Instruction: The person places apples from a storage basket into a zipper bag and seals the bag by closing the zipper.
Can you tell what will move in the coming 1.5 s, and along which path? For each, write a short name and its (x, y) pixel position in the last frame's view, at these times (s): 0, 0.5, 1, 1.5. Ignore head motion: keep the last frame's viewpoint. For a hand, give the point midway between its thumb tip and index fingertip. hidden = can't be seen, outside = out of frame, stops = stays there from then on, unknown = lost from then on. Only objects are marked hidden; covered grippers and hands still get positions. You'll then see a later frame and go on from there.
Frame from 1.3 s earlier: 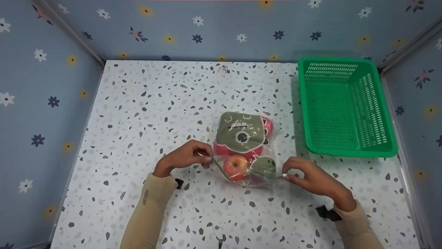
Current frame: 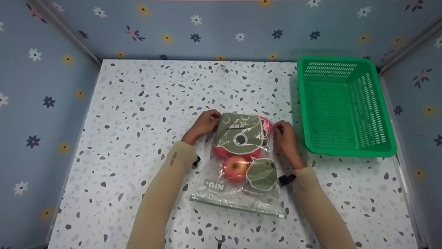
clear printed zipper bag of apples: (240, 160) (239, 147) (239, 132) (241, 130)
left hand: (217, 116) (206, 102) (205, 89) (208, 88)
right hand: (270, 125) (269, 107) (270, 92) (271, 91)

